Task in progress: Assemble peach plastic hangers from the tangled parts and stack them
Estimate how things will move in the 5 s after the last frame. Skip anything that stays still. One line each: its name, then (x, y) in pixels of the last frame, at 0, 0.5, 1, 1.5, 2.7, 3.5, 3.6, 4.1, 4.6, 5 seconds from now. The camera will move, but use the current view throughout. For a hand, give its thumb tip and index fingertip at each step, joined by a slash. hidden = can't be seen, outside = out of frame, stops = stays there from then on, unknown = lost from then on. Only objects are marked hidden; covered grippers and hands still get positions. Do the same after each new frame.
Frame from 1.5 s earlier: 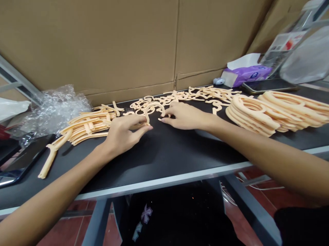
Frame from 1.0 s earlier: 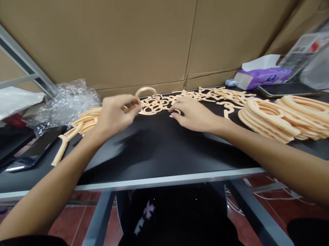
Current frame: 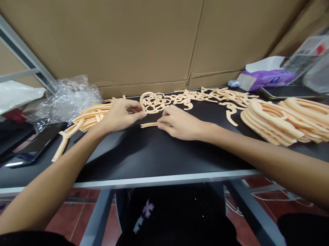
peach plastic hanger hook: (145, 95) (147, 99) (148, 102) (150, 104) (147, 92) (156, 103) (156, 103) (148, 114) (148, 123) (149, 121)
peach plastic hanger arm: (152, 124) (177, 97) (178, 105) (177, 108) (176, 89) (183, 102) (182, 103) (183, 106) (179, 113) (179, 114)
left hand: (146, 114)/(144, 117) (155, 123)/(151, 121) (157, 123)/(154, 120) (158, 125)/(157, 121) (156, 118)/(153, 114) (158, 123)/(156, 120) (158, 123)/(156, 119) (156, 121)/(155, 119) (156, 125)/(155, 127) (158, 124)/(156, 126)
right hand: (159, 126)/(158, 128) (170, 103)/(173, 101) (170, 110)/(176, 105) (172, 111)/(173, 108) (171, 103)/(169, 99) (167, 111)/(173, 107) (169, 112)/(173, 108) (170, 114)/(170, 111) (172, 117)/(165, 120) (174, 118)/(165, 122)

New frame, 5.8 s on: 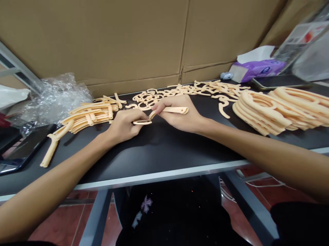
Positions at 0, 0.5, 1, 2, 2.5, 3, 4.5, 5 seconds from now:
peach plastic hanger hook: (141, 123) (138, 120) (125, 103) (122, 75) (130, 83) (130, 85) (130, 89) (127, 107)
peach plastic hanger arm: (170, 109) (170, 110) (161, 104) (157, 109) (160, 115) (160, 116) (159, 116) (160, 122)
peach plastic hanger end piece: hidden hidden hidden hidden hidden hidden (183, 88) (169, 113)
left hand: (146, 120)/(148, 123) (147, 120)/(147, 123) (147, 114)/(143, 112) (140, 104)/(134, 101) (148, 110)/(140, 107) (147, 112)/(141, 108) (145, 114)/(139, 109) (148, 122)/(136, 120)
right hand: (162, 113)/(156, 117) (163, 115)/(158, 117) (162, 88)/(166, 90) (178, 107)/(168, 109) (205, 86)/(198, 88) (210, 96)/(201, 94) (193, 84)/(182, 87) (177, 112)/(170, 112)

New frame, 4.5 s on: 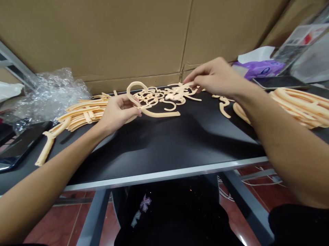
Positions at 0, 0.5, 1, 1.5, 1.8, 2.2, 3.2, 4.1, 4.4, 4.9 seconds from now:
peach plastic hanger hook: (131, 86) (127, 105) (127, 110) (127, 105) (127, 105) (126, 103) (125, 101) stops
peach plastic hanger arm: (160, 115) (161, 120) stops
peach plastic hanger end piece: (184, 87) (170, 112) (174, 108) (181, 115) (182, 114) (181, 113) (180, 115) (180, 117) (180, 117) (177, 118)
left hand: (145, 112)/(140, 107) (148, 121)/(136, 118) (150, 122)/(142, 126) (150, 122)/(142, 127) (150, 122)/(142, 126) (151, 123)/(143, 127) (150, 123)/(144, 126) (150, 123)/(142, 126) stops
right hand: (195, 83)/(184, 86) (178, 111)/(170, 110) (177, 106)/(176, 110) (181, 113)/(183, 115) (180, 113)/(181, 116) (177, 116)/(178, 119) (177, 117)/(178, 118) (178, 118)/(178, 120) (177, 118)/(177, 121) (178, 115)/(181, 120)

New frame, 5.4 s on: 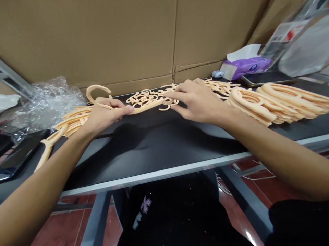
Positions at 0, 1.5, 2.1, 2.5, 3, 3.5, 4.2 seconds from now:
peach plastic hanger hook: (91, 90) (75, 51) (85, 79) (84, 62) (82, 31) (132, 84) (138, 102)
peach plastic hanger arm: (144, 108) (128, 89) hidden hidden hidden hidden hidden
peach plastic hanger end piece: (168, 101) (133, 73) hidden hidden (26, 114) (66, 148) (69, 146)
peach plastic hanger arm: hidden (137, 123) (153, 100) (151, 92) (148, 79) (156, 121) (160, 122)
peach plastic hanger end piece: hidden hidden (201, 78) (180, 65) (180, 87) (174, 114) (179, 114)
left hand: (134, 111)/(127, 116) (128, 104)/(126, 86) (130, 95)/(124, 103) unknown
right hand: (173, 104)/(165, 99) (211, 95)/(206, 95) (207, 79)/(204, 77) (183, 65)/(178, 67) (181, 86)/(180, 92) (176, 113)/(179, 118) (176, 114)/(178, 117)

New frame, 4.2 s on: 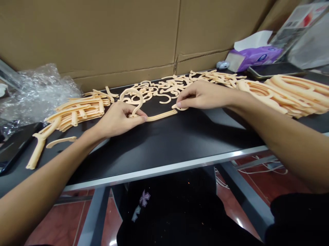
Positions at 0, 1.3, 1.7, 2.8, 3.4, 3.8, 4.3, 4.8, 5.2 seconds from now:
peach plastic hanger hook: (137, 93) (138, 94) (130, 85) (119, 79) (130, 78) (157, 25) (170, 20) (159, 34) (153, 56)
peach plastic hanger arm: hidden hidden hidden hidden hidden (135, 81) (133, 78) (137, 87) (132, 100)
peach plastic hanger end piece: (61, 141) (59, 141) (58, 142) (55, 144) (63, 135) (72, 97) (83, 57) (108, 95) (112, 100)
peach plastic hanger arm: (160, 116) (161, 117) (157, 113) (152, 105) (153, 114) (163, 85) (170, 79) (165, 84) (160, 96)
peach plastic hanger end piece: (180, 107) hidden hidden (171, 71) hidden hidden hidden hidden hidden
left hand: (145, 120)/(145, 122) (146, 121)/(146, 123) (143, 115)/(140, 119) (138, 108)/(137, 111) (146, 113)/(143, 105) (130, 98)/(128, 89) (110, 78)/(95, 69) (127, 93)/(119, 81) (123, 89)/(119, 99)

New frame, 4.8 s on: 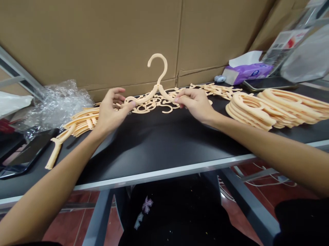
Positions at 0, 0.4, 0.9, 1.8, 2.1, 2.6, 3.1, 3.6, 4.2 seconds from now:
peach plastic hanger hook: (163, 59) (158, 75) (165, 111) (159, 128) (156, 129) (154, 130) (154, 130) (156, 132) (164, 128)
peach plastic hanger arm: (144, 99) (139, 110) (134, 118) (135, 132) (138, 131) (138, 134) (143, 127) (145, 128) (153, 123)
peach plastic hanger end piece: (119, 105) (122, 109) (124, 106) (134, 111) (143, 117) (152, 120) (156, 121) (161, 125) (174, 123)
peach plastic hanger arm: (168, 96) (164, 106) (159, 128) (158, 139) (156, 139) (153, 139) (152, 139) (157, 139) (160, 135)
peach plastic hanger end piece: hidden hidden hidden (170, 128) (169, 128) (166, 128) (166, 128) (167, 135) (171, 133)
left hand: (136, 103)/(129, 94) (132, 100)/(128, 108) (127, 98)/(123, 101) (137, 118)/(136, 115) (144, 119)/(144, 117) (150, 126)/(152, 118) (155, 132)/(156, 120) (155, 148)/(162, 113) (155, 133)/(156, 108)
right hand: (176, 100)/(175, 103) (172, 109)/(172, 112) (168, 126)/(166, 130) (172, 129)/(168, 127) (171, 130)/(166, 130) (167, 131)/(163, 129) (167, 131)/(163, 130) (166, 142)/(161, 128) (170, 139)/(162, 125)

